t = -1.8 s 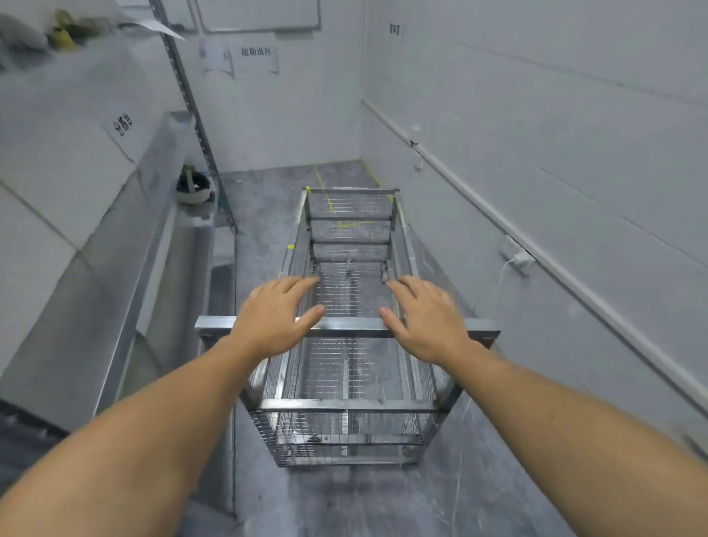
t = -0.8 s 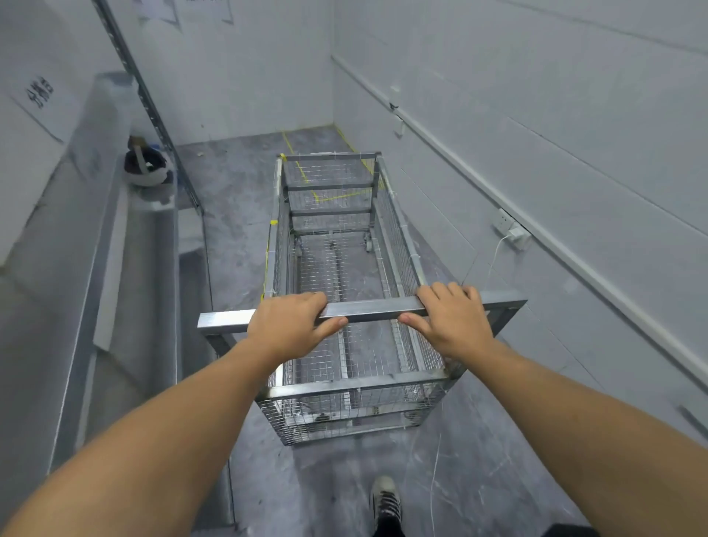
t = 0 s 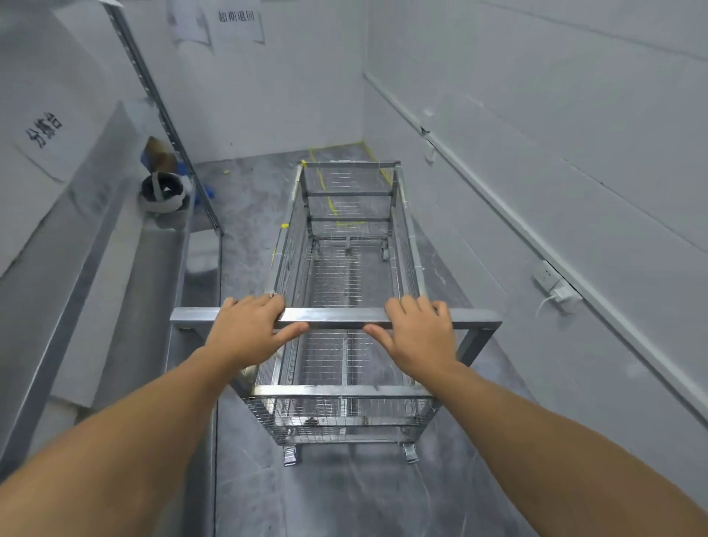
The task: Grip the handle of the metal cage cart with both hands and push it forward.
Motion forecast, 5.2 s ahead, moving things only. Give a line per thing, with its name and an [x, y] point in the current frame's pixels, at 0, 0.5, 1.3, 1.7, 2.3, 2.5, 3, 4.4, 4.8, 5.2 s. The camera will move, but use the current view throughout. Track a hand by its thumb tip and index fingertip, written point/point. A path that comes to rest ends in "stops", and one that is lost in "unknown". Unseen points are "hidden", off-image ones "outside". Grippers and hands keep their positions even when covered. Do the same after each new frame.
metal wire cage cart: [346, 308] [323, 225] [334, 144] [340, 118] [334, 90] [335, 84] [342, 76] [334, 56] stops
left hand: [306, 323]/[277, 321] [311, 238]/[288, 240] [315, 154]/[299, 158] [323, 128]/[308, 131] [331, 96]/[318, 103] [329, 96]/[316, 99] [329, 85]/[317, 90] [327, 64]/[316, 66] stops
right hand: [368, 323]/[394, 317] [361, 241]/[387, 242] [352, 158]/[371, 161] [355, 132]/[370, 134] [358, 102]/[372, 105] [356, 101]/[369, 103] [354, 89]/[367, 92] [348, 64]/[358, 67] stops

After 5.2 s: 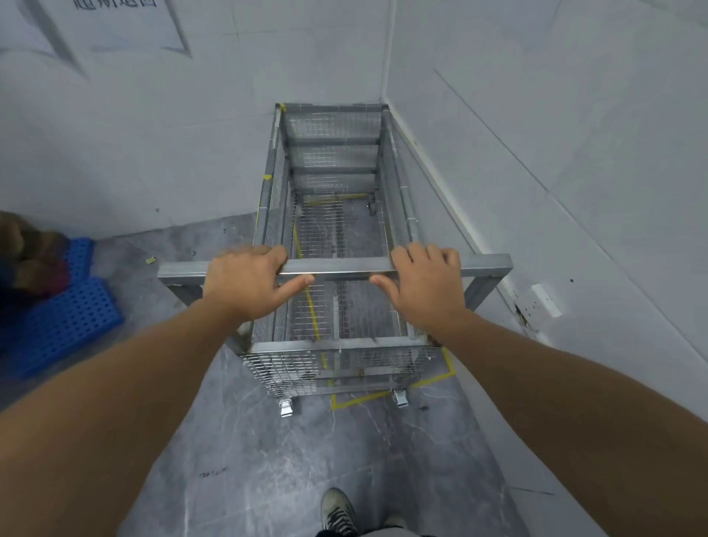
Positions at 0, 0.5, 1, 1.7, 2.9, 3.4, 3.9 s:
metal wire cage cart: [336, 257] [338, 258] [343, 257] [335, 255] [312, 262] [274, 261] [281, 254]
left hand: [310, 275]/[273, 273] [311, 276]/[276, 274] [305, 276]/[276, 271] [302, 274]/[270, 274] [260, 279]/[247, 269] [243, 278]/[226, 267] [244, 278]/[225, 267]
right hand: [375, 273]/[404, 267] [376, 272]/[406, 266] [342, 277]/[366, 263] [332, 274]/[353, 266] [318, 279]/[344, 268] [277, 282]/[302, 267] [277, 274]/[302, 266]

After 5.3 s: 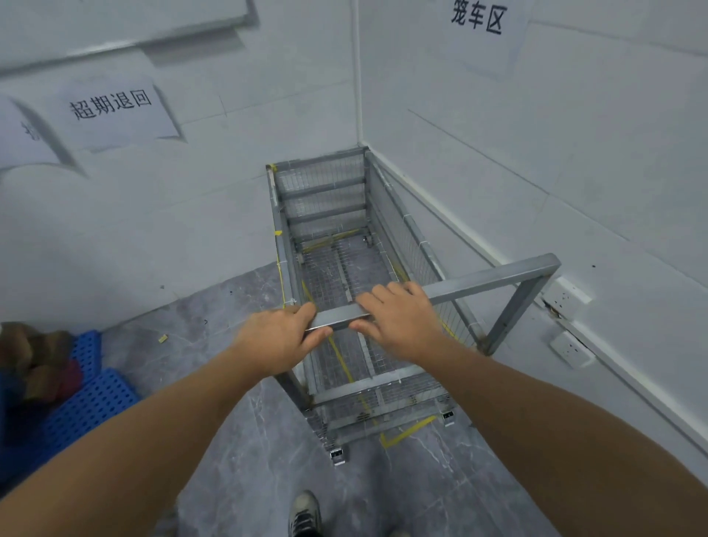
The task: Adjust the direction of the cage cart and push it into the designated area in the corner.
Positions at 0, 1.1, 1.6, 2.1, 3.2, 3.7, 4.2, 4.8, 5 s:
metal wire cage cart: [356, 299] [299, 269] [303, 266] [319, 269] [405, 238] [397, 235] [438, 240] [468, 250] [469, 242]
left hand: [329, 326]/[310, 317] [300, 329]/[316, 311] [305, 328]/[321, 309] [335, 321]/[350, 304] [440, 270]/[444, 255] [441, 271]/[446, 254] [475, 261]/[463, 248] [490, 256]/[462, 253] [489, 253]/[463, 253]
right hand: [351, 319]/[366, 303] [381, 288]/[431, 292] [392, 285]/[444, 291] [417, 273]/[475, 276] [499, 222]/[545, 226] [495, 218]/[535, 225] [507, 223]/[508, 218] [517, 234]/[514, 227] [515, 234]/[519, 228]

